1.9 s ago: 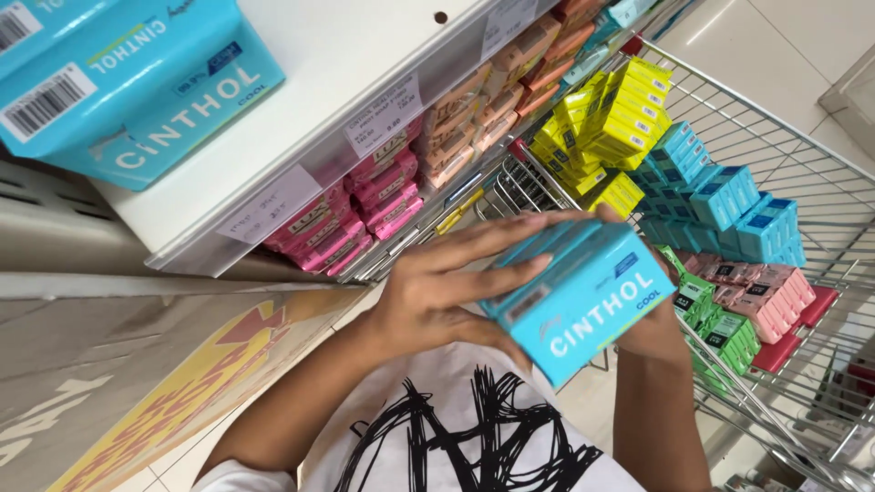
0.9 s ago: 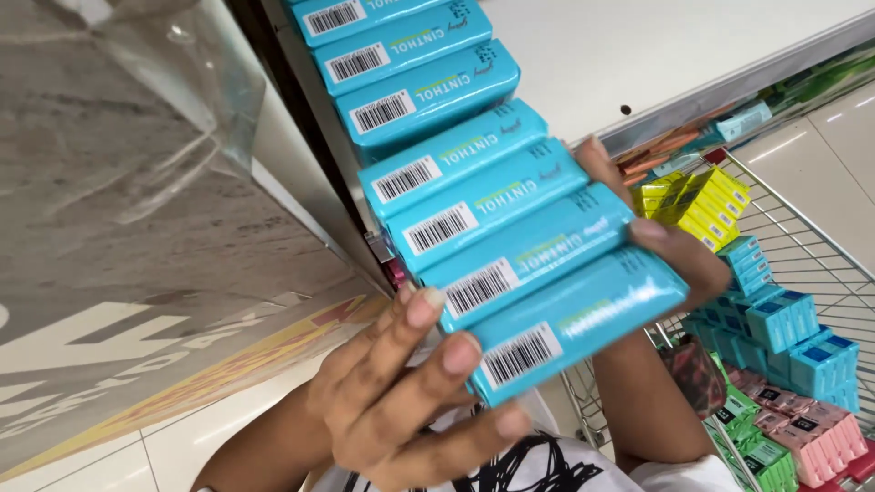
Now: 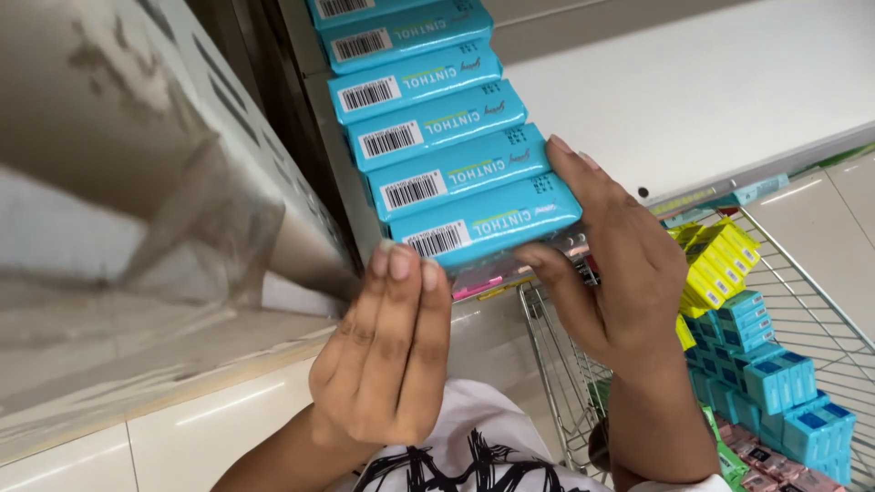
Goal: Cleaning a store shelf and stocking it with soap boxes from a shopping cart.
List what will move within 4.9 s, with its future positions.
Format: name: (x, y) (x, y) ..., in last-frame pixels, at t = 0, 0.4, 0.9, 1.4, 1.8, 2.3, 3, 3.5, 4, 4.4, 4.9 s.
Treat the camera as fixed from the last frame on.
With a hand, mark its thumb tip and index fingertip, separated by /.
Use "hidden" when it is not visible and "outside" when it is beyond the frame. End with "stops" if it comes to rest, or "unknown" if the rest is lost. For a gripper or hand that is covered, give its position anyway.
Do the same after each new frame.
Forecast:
blue Cinthol soap multipack: (451, 153) (450, 137) (468, 120) (347, 219) stops
blue Cinthol soap multipack: (781, 381) (781, 381) (781, 381) (781, 381) (781, 381) (781, 381) (754, 380) (769, 378) (749, 388) (725, 383) (684, 376)
blue Cinthol soap multipack: (401, 21) (396, 8) (406, 54) (406, 54) hidden hidden hidden hidden hidden hidden hidden
dark red-patterned cloth: (602, 444) (602, 444) (602, 444) (602, 444) (602, 444) (602, 444) (602, 444) (602, 444) (736, 420) (794, 409) (840, 401)
left hand: (423, 274)/(430, 260) (425, 263)/(426, 228) (455, 252)/(451, 214) (594, 343)/(630, 314) (649, 361)/(685, 343) (734, 390)/(761, 370) (747, 370)/(818, 355) (773, 381)/(850, 338) (772, 411)/(809, 312) (767, 412)/(777, 306) (728, 336)/(724, 334)
right hand: (508, 244)/(563, 152) (509, 226)/(553, 139) (530, 214)/(580, 134) (610, 327)/(644, 287) (664, 371)/(695, 349) (756, 393)/(762, 381) (770, 396)/(837, 363) (806, 410)/(865, 349) (803, 429)/(841, 342) (809, 376)/(784, 351) (789, 389)/(777, 368)

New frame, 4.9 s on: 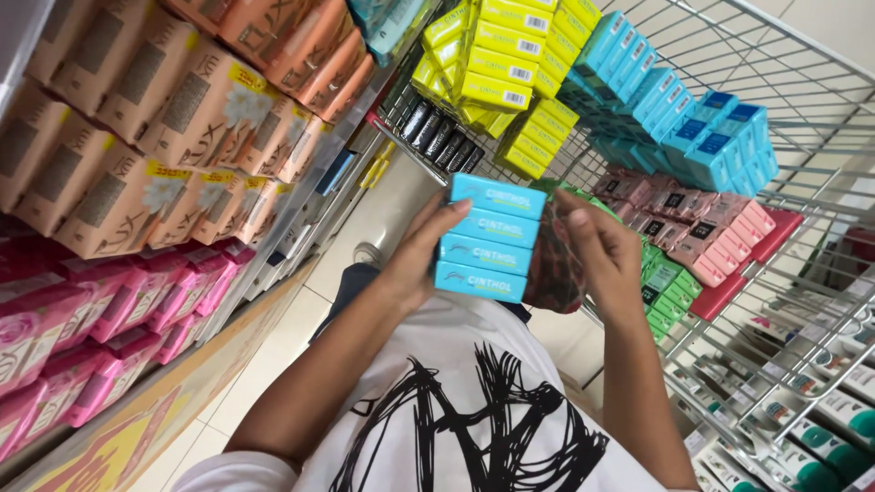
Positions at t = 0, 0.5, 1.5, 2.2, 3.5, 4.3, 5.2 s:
blue Cinthol soap multipack: (489, 238) (430, 260) (313, 339) (303, 319) (388, 297) (414, 263) (424, 232)
dark red-patterned cloth: (555, 260) (536, 225) (324, 365) (295, 359) (388, 261) (402, 234) (461, 245)
left hand: (462, 207)/(480, 192) (377, 247)/(400, 220) (155, 361)/(231, 323) (176, 341)/(255, 319) (316, 260)/(408, 255) (334, 240)/(405, 229) (305, 217)/(400, 205)
right hand: (568, 220)/(563, 192) (518, 266)/(543, 211) (304, 382)/(307, 338) (293, 463)/(298, 422) (407, 361)/(435, 298) (409, 296)/(414, 243) (512, 279)/(526, 244)

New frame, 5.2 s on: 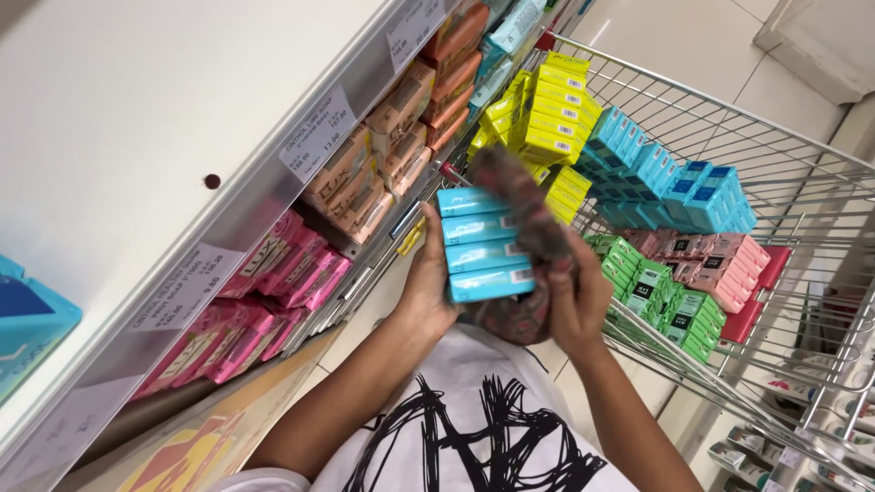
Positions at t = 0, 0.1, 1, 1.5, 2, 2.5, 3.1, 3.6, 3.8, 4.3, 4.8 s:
blue Cinthol soap multipack: (27, 321) (27, 321) (27, 321) (27, 321) (27, 321) (27, 321) (27, 321) (27, 321) (27, 321) (27, 321) outside
blue Cinthol soap multipack: (485, 243) (482, 244) (497, 260) (504, 266) (512, 272) (483, 275) (474, 323) (420, 353) (363, 335) (265, 300) (226, 302)
dark red-patterned cloth: (526, 239) (525, 240) (557, 213) (584, 230) (561, 226) (335, 411) stops
left hand: (418, 207)/(478, 208) (416, 205)/(478, 210) (496, 288)/(495, 216) (512, 281)/(509, 219) (525, 279)/(519, 230) (497, 319)/(475, 246) (351, 421)/(338, 311) (232, 487)/(172, 454) outside outside outside
right hand: (572, 259)/(581, 231) (553, 269)/(563, 232) (573, 234)/(565, 198) (587, 254)/(593, 223) (555, 246)/(561, 243) (511, 290)/(511, 242) (468, 379)/(457, 288) (395, 490)/(346, 402) outside/(294, 477) (189, 453)/(169, 401) outside/(48, 375)

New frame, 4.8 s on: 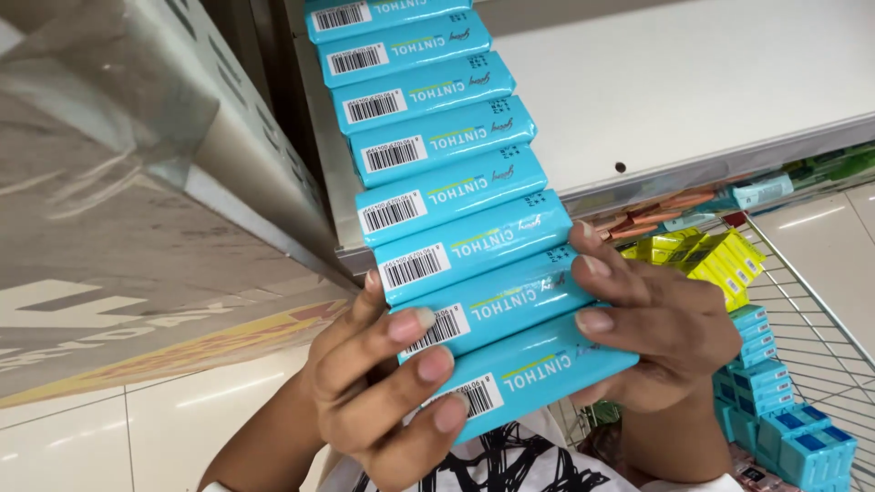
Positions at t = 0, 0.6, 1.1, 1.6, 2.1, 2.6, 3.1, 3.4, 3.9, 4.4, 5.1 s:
blue Cinthol soap multipack: (421, 79) outside outside outside hidden hidden hidden hidden hidden hidden hidden
blue Cinthol soap multipack: (485, 287) (469, 208) (446, 140) (445, 117) (329, 181) hidden hidden hidden hidden hidden hidden
blue Cinthol soap multipack: (824, 458) (824, 458) (824, 458) (824, 458) (824, 458) (824, 458) (797, 442) (793, 437) (835, 449) (767, 407) (629, 379)
dark red-patterned cloth: (604, 437) (604, 437) (604, 437) (604, 437) (604, 437) (604, 437) (604, 437) (604, 437) (604, 437) (667, 428) (722, 420)
left hand: (467, 372)/(448, 398) (474, 307)/(409, 257) (413, 219)/(386, 178) (436, 215)/(412, 165) (609, 339)/(644, 313) (727, 421)/(765, 411) (750, 425)/(817, 423) (758, 448)/(825, 423) (789, 462)/(844, 408) (752, 404)/(729, 345) (603, 329)/(640, 360)
right hand: (569, 403)/(590, 309) (525, 279)/(571, 185) (494, 208)/(516, 129) (497, 186)/(528, 107) (629, 348)/(656, 322) (763, 434)/(801, 426) (769, 465)/(835, 441) (768, 465)/(824, 434) outside/(850, 426) (747, 465)/(785, 396) (671, 417)/(714, 396)

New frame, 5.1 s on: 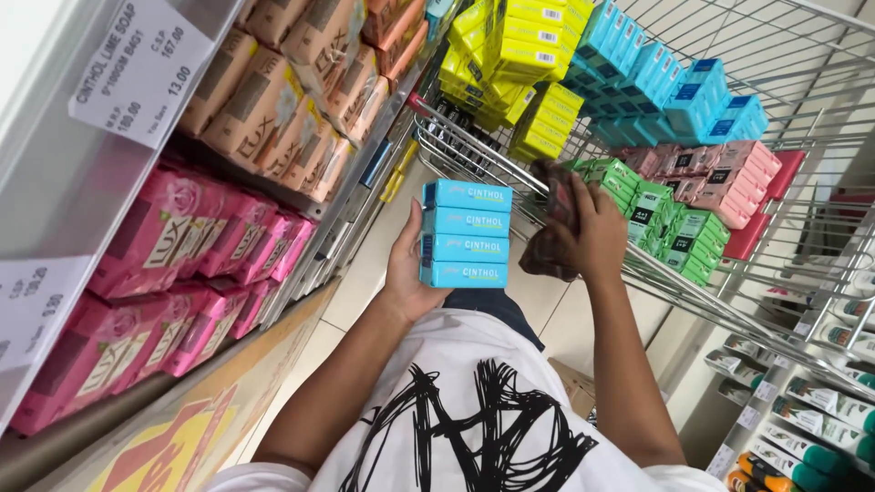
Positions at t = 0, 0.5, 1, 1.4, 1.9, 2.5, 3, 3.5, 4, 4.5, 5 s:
blue Cinthol soap multipack: (466, 234) (476, 220) (518, 230) (530, 226) (528, 216) (542, 218) (588, 208) (565, 204) (537, 203) (538, 211) (533, 243)
dark red-patterned cloth: (554, 225) (525, 196) (606, 201) (597, 187) (608, 194) (612, 257) (612, 257) (612, 257) (601, 180) (610, 190) (565, 189)
left hand: (411, 199)/(472, 200) (439, 184)/(508, 181) (465, 190)/(523, 196) (476, 185)/(535, 194) (472, 180)/(530, 189) (511, 188)/(537, 191) (568, 174)/(553, 158) (531, 162)/(580, 179) (515, 163)/(565, 164) (507, 170)/(551, 189) (519, 179)/(550, 180)
right hand: (555, 220)/(579, 173) (509, 300)/(513, 234) (599, 202)/(601, 171) (588, 201)/(576, 174) (600, 202)/(586, 175) (602, 210)/(585, 189) (604, 223)/(629, 188) (594, 213)/(598, 196) (610, 232)/(623, 196) (614, 216)/(627, 179) (569, 209)/(573, 166)

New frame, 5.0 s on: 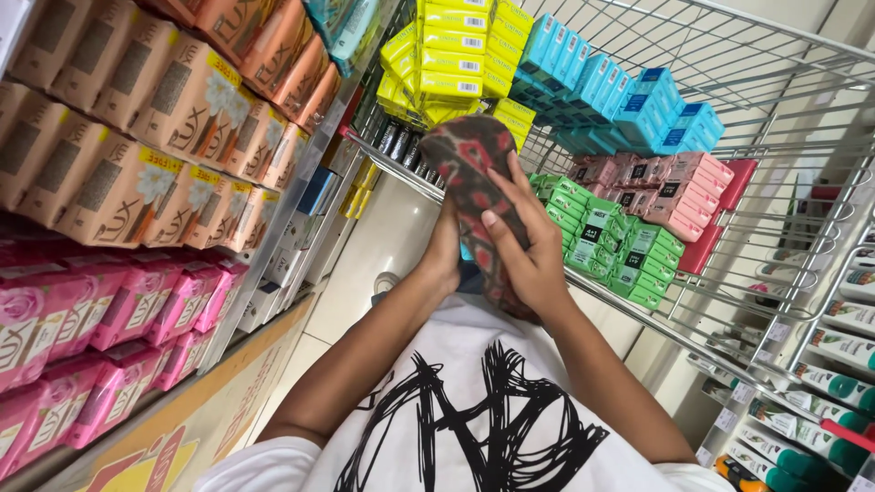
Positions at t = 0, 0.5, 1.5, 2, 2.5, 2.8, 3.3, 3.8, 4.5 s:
blue Cinthol soap multipack: (466, 249) (472, 207) (495, 219) (450, 247) (308, 299) (314, 374) (387, 325) (228, 382) outside
dark red-patterned cloth: (481, 198) (531, 213) (500, 300) (500, 300) (500, 300) (500, 300) (500, 300) (500, 300) hidden
left hand: (449, 183)/(486, 179) (427, 174)/(491, 176) (453, 187)/(482, 194) (416, 289)/(411, 218) (253, 364)/(180, 229) (289, 332)/(315, 280) (306, 300)/(347, 238) (289, 482)/outside outside
right hand: (486, 219)/(489, 174) (542, 210)/(550, 172) (523, 221)/(529, 185) (488, 274)/(494, 198) (401, 368)/(427, 264) outside/(318, 299) (421, 360)/(418, 282) (317, 408)/(341, 302) outside

